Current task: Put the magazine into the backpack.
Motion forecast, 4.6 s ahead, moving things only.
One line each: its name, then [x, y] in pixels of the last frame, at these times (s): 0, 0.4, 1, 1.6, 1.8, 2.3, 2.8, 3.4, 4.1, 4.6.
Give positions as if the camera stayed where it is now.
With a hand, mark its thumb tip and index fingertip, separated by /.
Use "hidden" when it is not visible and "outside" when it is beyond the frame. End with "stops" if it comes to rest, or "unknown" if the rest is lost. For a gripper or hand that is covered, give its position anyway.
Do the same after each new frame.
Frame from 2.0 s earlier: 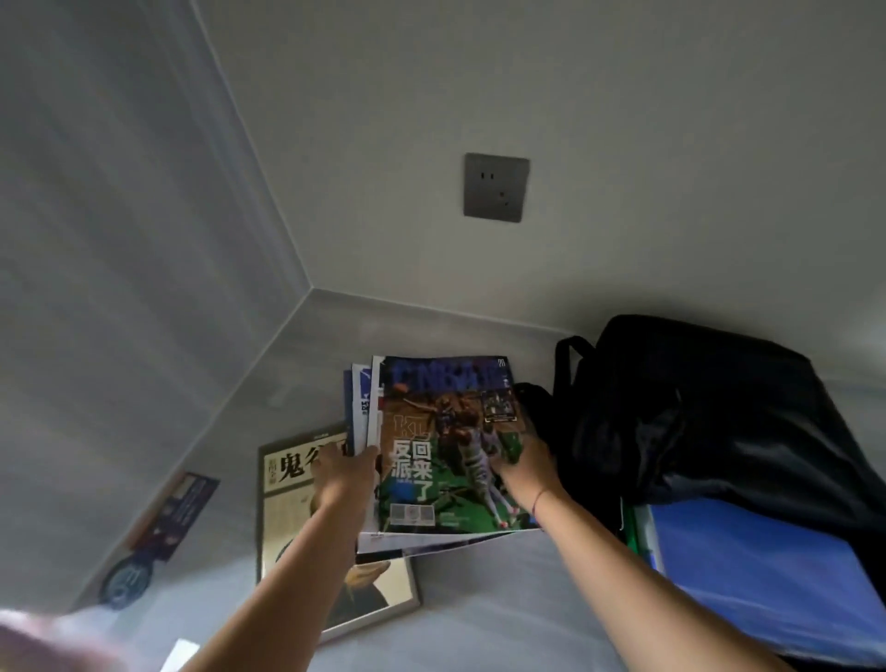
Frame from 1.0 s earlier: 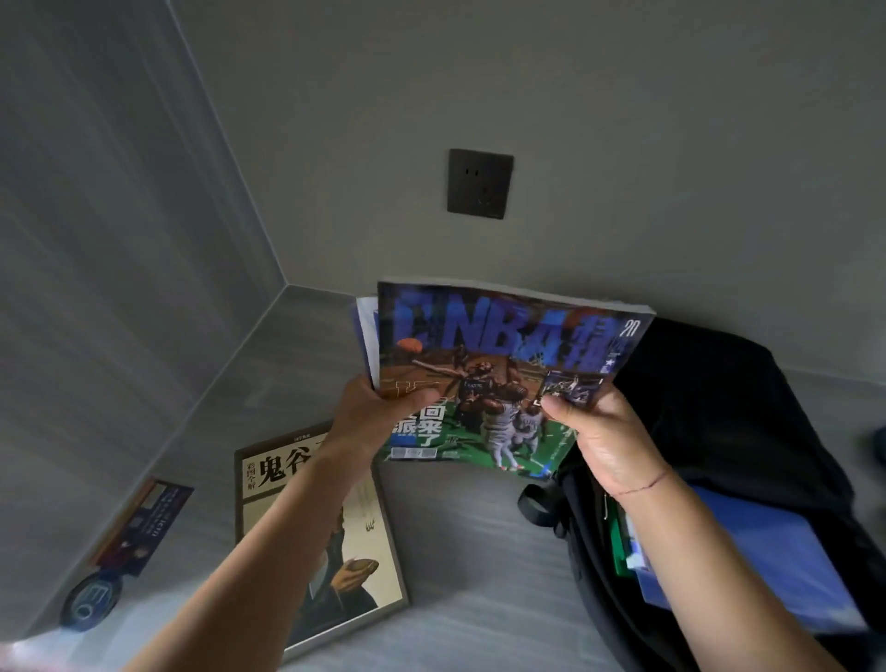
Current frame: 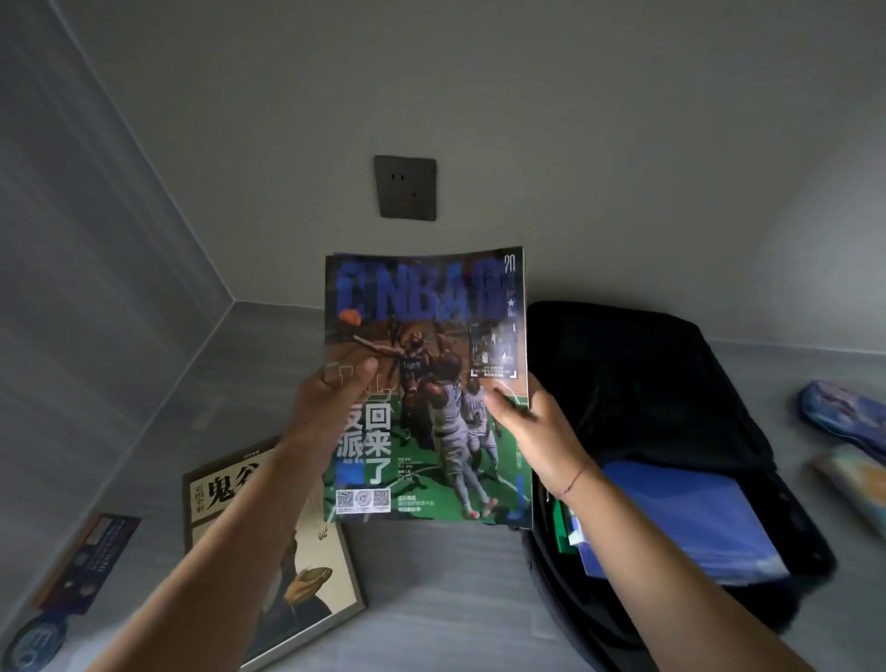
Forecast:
stack of NBA basketball magazines: [429, 388] [660, 510] outside [659, 513] [658, 495] [639, 443] [642, 460] stops
black Nike backpack: [658, 457] [658, 457] [640, 469] [643, 485] [642, 488] [638, 485] [636, 481] [661, 436] stops
left hand: [375, 361]/[376, 375] [563, 419]/[553, 463] [645, 376]/[629, 382] [636, 379]/[625, 394] [635, 380]/[625, 395] [629, 383]/[620, 400] [656, 419]/[647, 403] outside outside outside
right hand: [479, 391]/[478, 374] [740, 504]/[720, 462] outside/[869, 668] [717, 491]/[709, 490] [727, 588]/[731, 526] [702, 477]/[705, 465] [739, 497]/[752, 489] outside outside outside

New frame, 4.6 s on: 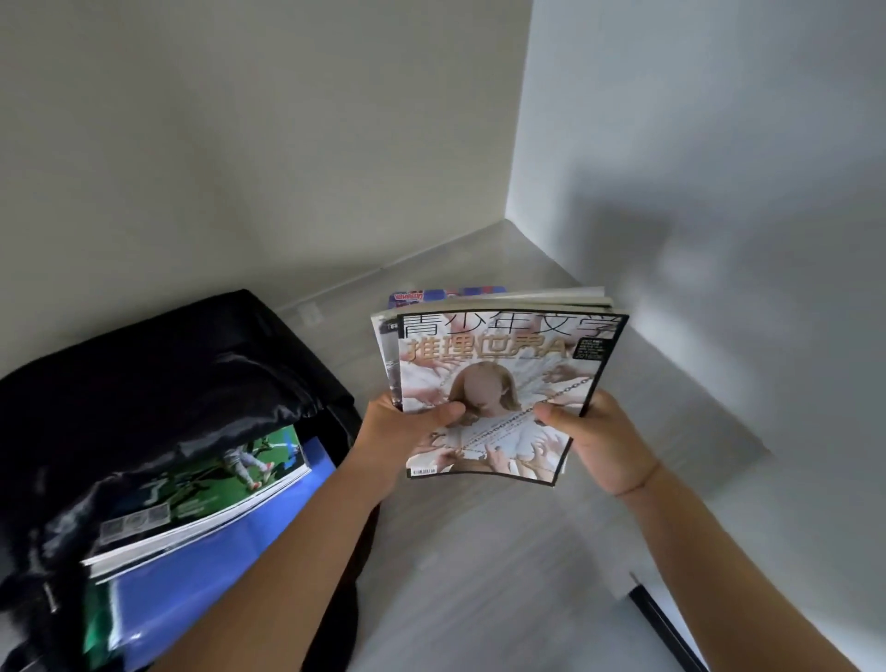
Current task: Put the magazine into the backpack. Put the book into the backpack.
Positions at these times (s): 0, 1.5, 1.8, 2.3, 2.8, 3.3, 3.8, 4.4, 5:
stack of magazines with girl on cover: [491, 392] [246, 652] [201, 662] [185, 491] [215, 446] [143, 509] stops
black Nike backpack: [180, 478] [180, 503] [157, 508] [166, 534] [176, 535] [147, 515] stops
left hand: [459, 415]/[446, 402] [76, 441]/[84, 450] [41, 439]/[37, 463] [41, 438]/[38, 461] [55, 446]/[53, 466] outside outside outside outside
right hand: [535, 415]/[530, 398] outside/[317, 641] outside/[285, 637] [234, 497]/[238, 489] [249, 443]/[273, 425] outside outside outside outside

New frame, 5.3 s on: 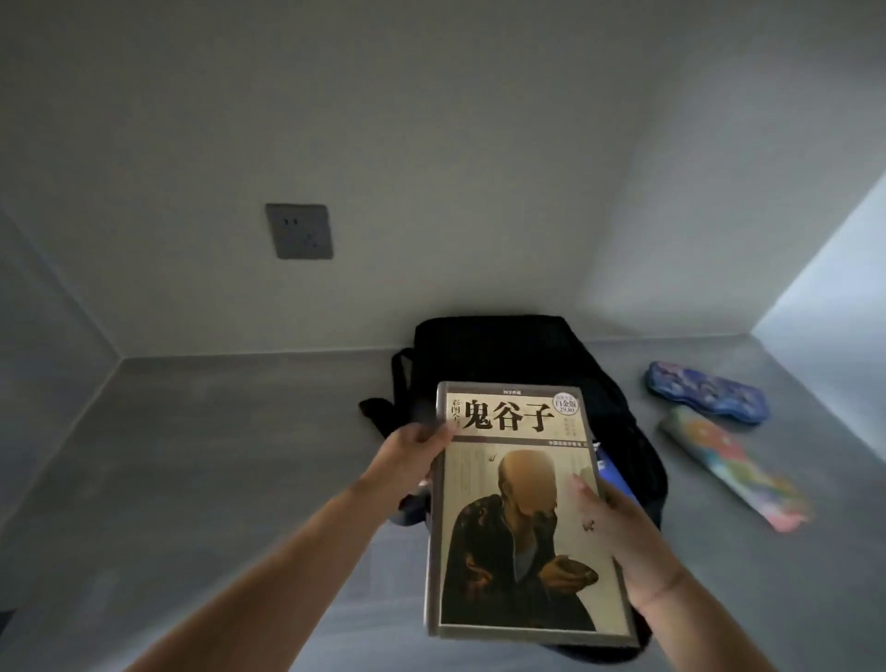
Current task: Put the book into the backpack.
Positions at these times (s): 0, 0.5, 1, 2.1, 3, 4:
beige book with old man on cover: [523, 506] [646, 539] [562, 470] [536, 425] [542, 417] hidden
black Nike backpack: [512, 374] [526, 436] [549, 451] [547, 438] [551, 448] [567, 446]
left hand: [456, 423]/[454, 448] [505, 413]/[498, 390] [502, 362]/[490, 387] [503, 365]/[498, 388] [519, 386]/[508, 375] [503, 397]/[507, 421]
right hand: [567, 478]/[551, 480] [671, 523]/[655, 532] [581, 434]/[573, 457] [571, 444]/[566, 452] [576, 444]/[575, 441] [628, 391]/[625, 372]

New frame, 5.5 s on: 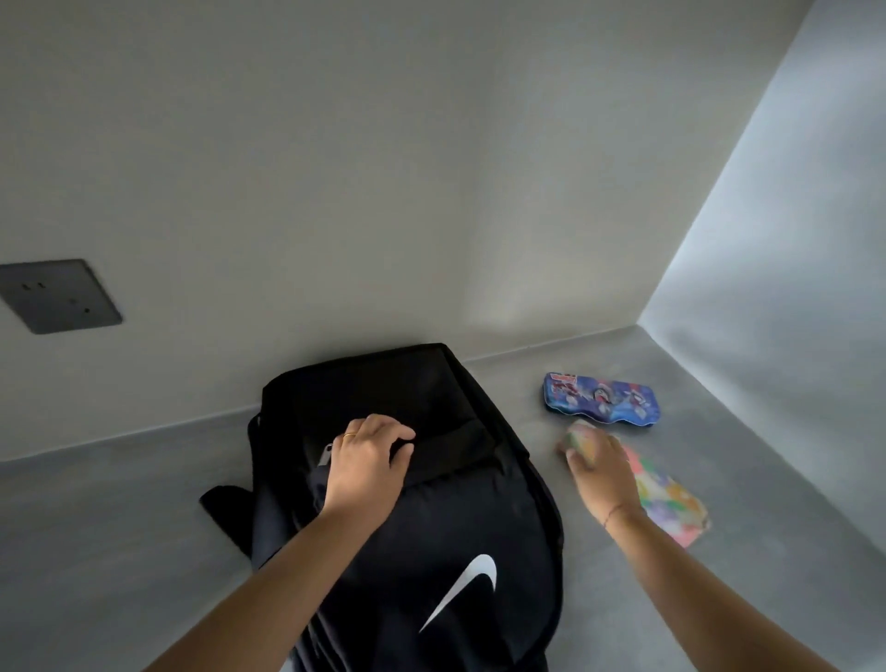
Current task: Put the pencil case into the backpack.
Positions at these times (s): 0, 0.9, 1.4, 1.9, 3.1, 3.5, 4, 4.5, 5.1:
floral pencil pouch: [644, 482] [631, 471] [414, 509] [405, 484] [354, 446] hidden hidden hidden hidden
black Nike backpack: [408, 513] [408, 507] [407, 515] [409, 517] [412, 509] [414, 507] [400, 475] stops
left hand: [406, 439]/[411, 427] [369, 421]/[368, 415] [368, 392]/[366, 395] [355, 438]/[354, 429] [329, 439]/[330, 434] [340, 432]/[339, 428] [491, 394]/[497, 390] [561, 390]/[561, 395] [568, 391]/[544, 386]
right hand: [573, 453]/[579, 434] [604, 449]/[616, 448] [406, 453]/[397, 465] [406, 492]/[412, 502] [418, 422]/[368, 427] [401, 381]/[336, 391] [601, 411]/[594, 404] [646, 405]/[656, 405] [659, 379]/[653, 376]

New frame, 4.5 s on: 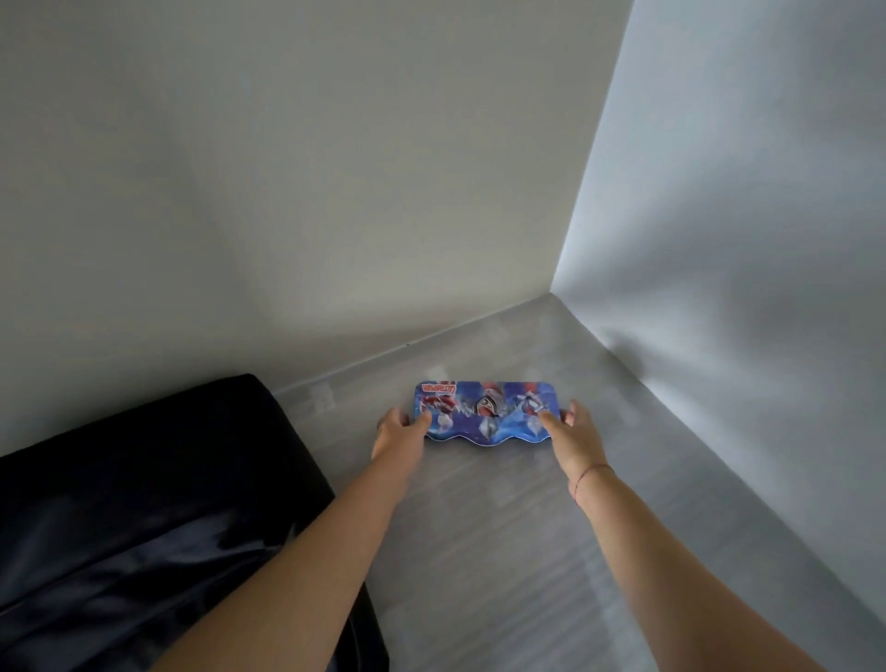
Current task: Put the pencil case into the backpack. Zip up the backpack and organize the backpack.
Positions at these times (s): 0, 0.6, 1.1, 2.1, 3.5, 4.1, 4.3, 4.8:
blue cartoon pencil case: [487, 412] [469, 415] outside outside outside stops
black Nike backpack: [159, 547] [159, 547] [159, 547] [148, 655] [177, 624] [147, 657] [149, 660] [170, 670]
left hand: [429, 410]/[429, 418] [403, 435]/[372, 429] [43, 642]/outside outside outside outside outside outside
right hand: [542, 415]/[552, 416] [531, 399]/[533, 388] [233, 571]/[233, 540] [65, 569]/[111, 549] [105, 597]/[126, 568] outside outside outside

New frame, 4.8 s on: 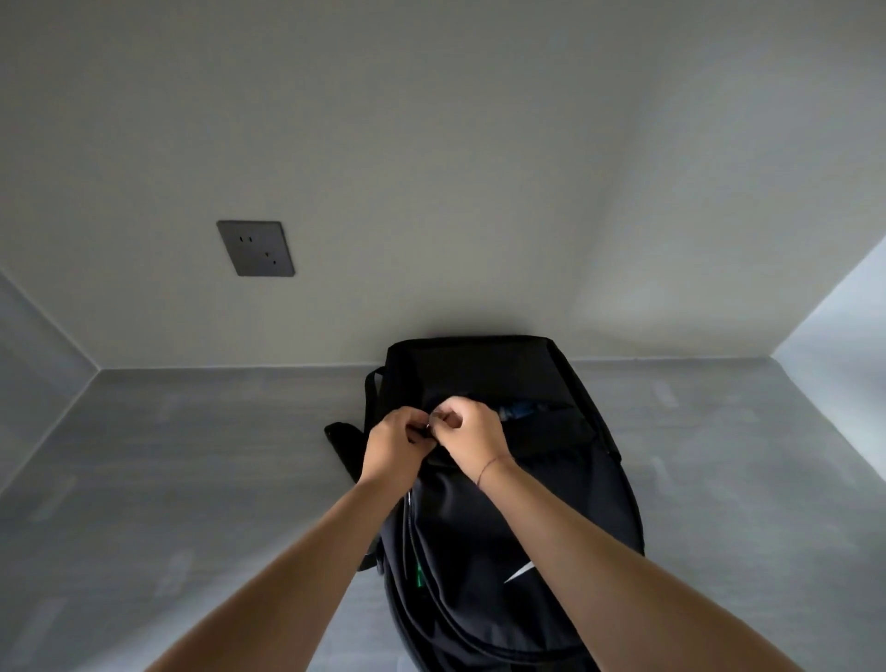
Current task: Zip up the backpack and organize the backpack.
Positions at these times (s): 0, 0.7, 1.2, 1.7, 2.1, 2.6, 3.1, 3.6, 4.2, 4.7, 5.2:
black Nike backpack: [498, 492] [495, 495] [499, 493] [500, 487] [503, 487] [502, 496] [500, 500] [487, 506] [492, 509] [504, 515] [512, 525]
left hand: [431, 439]/[432, 423] [424, 432]/[419, 433] [433, 426]/[428, 421] [490, 416]/[486, 412] [482, 419]/[478, 408] [387, 468]/[390, 452] [393, 523]/[393, 506] [385, 523]/[391, 512] [405, 489]/[396, 503] [453, 558]/[425, 577] [438, 535]/[416, 555]
right hand: [428, 420]/[431, 422] [467, 408]/[456, 405] [542, 402]/[536, 396] [555, 399]/[552, 397] [594, 402]/[597, 397] [588, 456]/[579, 448] [411, 518]/[417, 499] [389, 504]/[399, 520] [438, 579]/[440, 597] [445, 633]/[444, 660] [470, 637]/[479, 662]

